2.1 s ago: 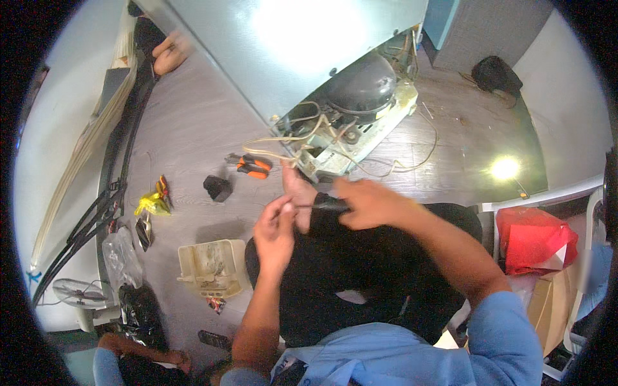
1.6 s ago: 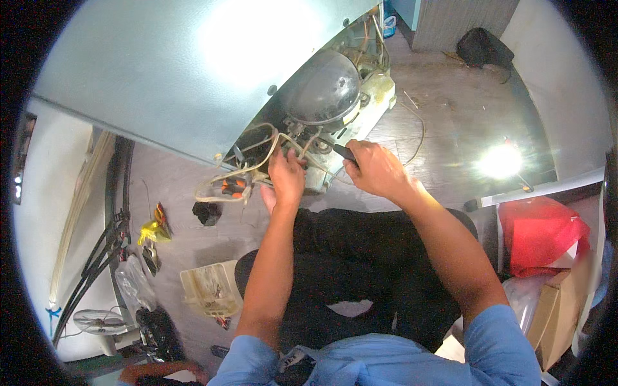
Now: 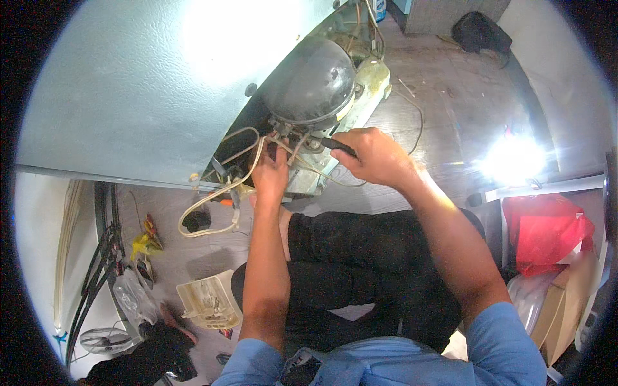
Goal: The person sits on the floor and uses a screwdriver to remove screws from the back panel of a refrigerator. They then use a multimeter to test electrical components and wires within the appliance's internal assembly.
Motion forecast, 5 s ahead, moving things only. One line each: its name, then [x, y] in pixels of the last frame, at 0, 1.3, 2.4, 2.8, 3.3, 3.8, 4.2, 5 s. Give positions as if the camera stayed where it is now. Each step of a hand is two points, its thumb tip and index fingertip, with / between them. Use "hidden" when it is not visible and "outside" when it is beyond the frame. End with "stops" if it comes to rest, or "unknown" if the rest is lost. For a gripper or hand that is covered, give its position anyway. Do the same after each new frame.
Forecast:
black-handled screwdriver: [333, 144] [326, 148] [331, 136] [342, 136] [338, 149] [329, 149] [334, 139] [364, 144]
left hand: [285, 141]/[272, 136] [284, 141]/[268, 136] [280, 140]/[269, 137] [280, 147]/[264, 138] [278, 144]/[273, 135] [276, 143]/[267, 134] [277, 143]/[271, 141] [279, 186]/[274, 178]
right hand: [335, 155]/[337, 143] [329, 162]/[334, 151] [337, 144]/[335, 132] [348, 146]/[349, 139] [343, 162]/[347, 151] [333, 162]/[336, 146] [338, 149]/[338, 135] [367, 149]/[371, 148]

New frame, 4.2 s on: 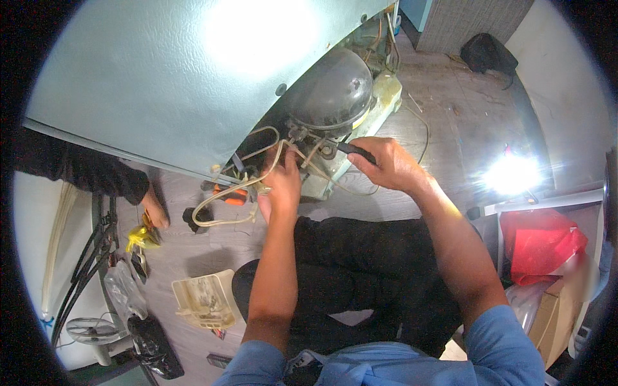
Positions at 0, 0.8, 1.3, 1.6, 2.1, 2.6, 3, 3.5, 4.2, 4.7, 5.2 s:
black-handled screwdriver: [348, 149] [375, 155] [355, 245] [398, 206] [393, 190] hidden hidden hidden hidden hidden hidden
white compressor start relay: hidden [295, 179] [310, 192] [322, 202] [313, 221] [328, 208] [331, 201] [333, 194] [347, 204] [351, 204] [355, 209]
small black overload protector with wire: hidden hidden hidden [325, 213] [325, 238] [342, 235] [355, 228] [353, 218] [351, 219] [357, 219] [361, 222]
left hand: [289, 149]/[283, 146] [288, 191]/[284, 183] [306, 212]/[304, 202] [311, 209]/[311, 200] [300, 229]/[306, 214] [316, 224]/[321, 215] [327, 215]/[332, 211] [330, 209]/[329, 205] [342, 225]/[340, 220] [345, 227]/[343, 221] [349, 231]/[346, 224]
right hand: [351, 158]/[351, 146] [379, 161]/[381, 161] [369, 251]/[355, 240] [403, 225]/[386, 213] [406, 202]/[398, 188] [383, 210]/[389, 197] [361, 230]/[362, 219] [363, 219]/[363, 217] [350, 234]/[355, 215] [353, 234]/[357, 219] [355, 235]/[362, 219]

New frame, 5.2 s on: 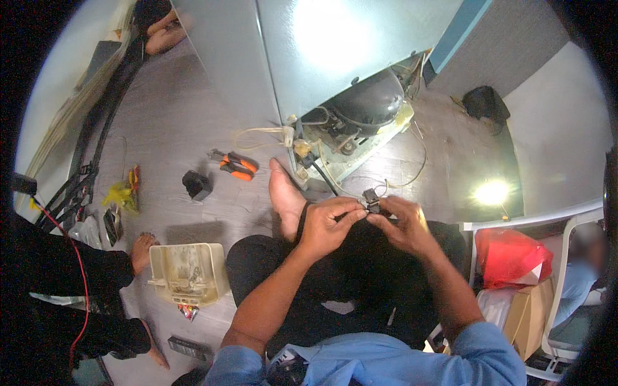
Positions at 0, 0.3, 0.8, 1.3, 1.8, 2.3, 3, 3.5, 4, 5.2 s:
white compressor start relay: [370, 196] [364, 185] hidden hidden hidden hidden hidden [327, 172] [319, 198] [336, 229]
small black overload protector with wire: [373, 207] [371, 201] [353, 209] hidden hidden hidden hidden hidden [308, 206] [312, 241]
red and yellow needle-nose pliers: [134, 180] [134, 180] [134, 180] [134, 180] [134, 180] [136, 200] [375, 249] [438, 199] [413, 211] [358, 270]
left hand: [362, 213]/[359, 209] [359, 207]/[357, 198] [354, 219]/[355, 208] [218, 279]/[216, 278] [146, 205]/[138, 199] [144, 202]/[145, 203] [320, 248]/[335, 250] [343, 170]/[317, 177] [317, 209]/[305, 200] [314, 251]/[308, 233]
right hand: [367, 218]/[372, 206] [370, 210]/[375, 203] [358, 216]/[354, 220] [367, 197]/[368, 195] [366, 226]/[367, 214] [351, 227]/[356, 214] [379, 268]/[377, 237] [409, 216]/[405, 199] [394, 232]/[387, 218] [362, 290]/[365, 284]

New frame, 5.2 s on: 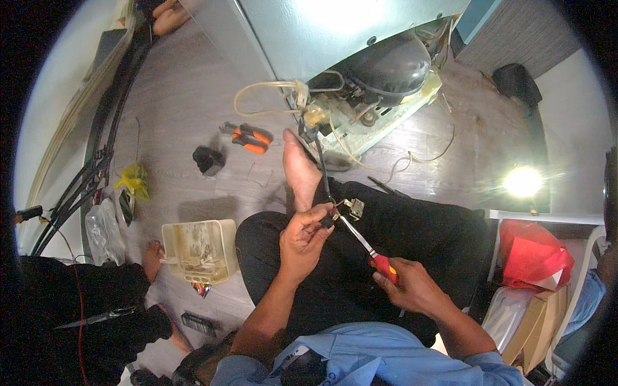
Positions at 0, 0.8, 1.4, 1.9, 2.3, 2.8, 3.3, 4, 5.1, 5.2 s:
white compressor start relay: [354, 208] [358, 220] [335, 219] [346, 217] [350, 207] [357, 202] [355, 201] [355, 154] hidden hidden
small black overload protector with wire: [327, 221] [326, 233] [299, 219] [316, 226] [319, 231] [331, 230] [339, 230] [340, 192] hidden hidden
red and yellow needle-nose pliers: [375, 257] [377, 265] [365, 242] [368, 249] stops
left hand: [329, 231]/[323, 213] [329, 242]/[320, 224] [298, 224]/[288, 209] [292, 214]/[320, 217] [295, 217]/[326, 226] [307, 229]/[333, 220] [319, 222]/[332, 214] [351, 205]/[333, 182] [357, 221]/[360, 203] [299, 248]/[298, 239]
right hand: [377, 278]/[382, 270] [376, 284]/[377, 268] [374, 270]/[384, 240] [341, 221]/[327, 196] [340, 224]/[335, 216] [352, 226]/[349, 217] [359, 222]/[354, 209] [375, 192]/[366, 182] [380, 138]/[369, 140] [382, 140]/[374, 141]

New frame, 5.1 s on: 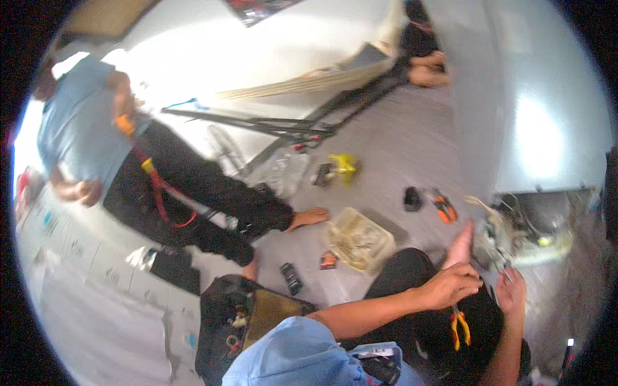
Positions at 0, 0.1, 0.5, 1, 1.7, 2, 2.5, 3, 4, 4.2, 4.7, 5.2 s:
yellow and grey clamp multimeter: [135, 145] [135, 145] [135, 145] [167, 153] [504, 264] [566, 262] [556, 246] [561, 251] [549, 256] [545, 257] [544, 255] [533, 261]
yellow test probe with black lead: hidden hidden [122, 132] [146, 123] [567, 272] hidden hidden hidden hidden hidden hidden hidden
left hand: [471, 292]/[480, 283] [441, 274]/[445, 268] [173, 138]/[142, 152] [191, 130]/[191, 124] [474, 266]/[455, 191] [535, 268]/[519, 192] [532, 242]/[517, 186] [536, 249]/[513, 180] [527, 266]/[508, 189] [523, 271]/[508, 193] [510, 286]/[512, 194] [501, 291]/[508, 202]
right hand: [515, 268]/[508, 265] [515, 271]/[510, 269] [510, 273]/[510, 267] [504, 275]/[500, 275] [483, 291]/[511, 277] [528, 285]/[548, 280] [530, 272]/[545, 265] [534, 274]/[553, 256] [534, 273]/[551, 260] [534, 270]/[550, 258] [548, 263]/[557, 249] [553, 249]/[557, 216]

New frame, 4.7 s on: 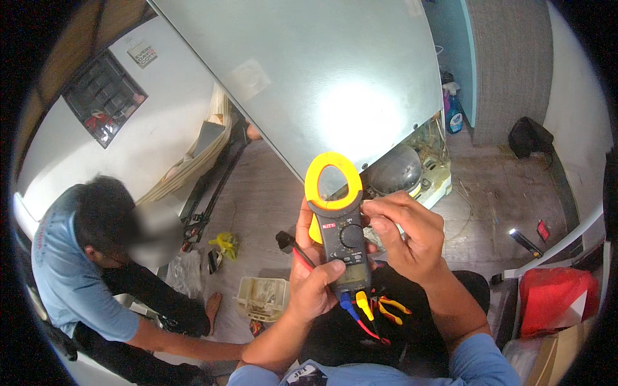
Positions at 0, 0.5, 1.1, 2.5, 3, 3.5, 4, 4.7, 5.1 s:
yellow and grey clamp multimeter: [340, 226] [339, 235] [469, 280] [367, 318] [282, 263] [260, 285] [300, 292] stops
yellow test probe with black lead: hidden hidden [404, 297] [387, 211] [518, 199] [583, 188] [491, 209] [432, 218] [421, 220]
blue test probe with red lead: hidden hidden hidden [350, 239] [494, 243] [563, 263] [448, 262] [457, 238] [435, 236]
left hand: [343, 263]/[306, 196] [340, 270]/[312, 202] [463, 303]/[484, 272] [328, 259]/[388, 290] [291, 268]/[279, 257] [266, 292]/[265, 287] [308, 297]/[291, 279] [389, 254]/[383, 245] [381, 226]/[383, 230]
right hand: [373, 221]/[372, 206] [372, 208]/[371, 178] unknown

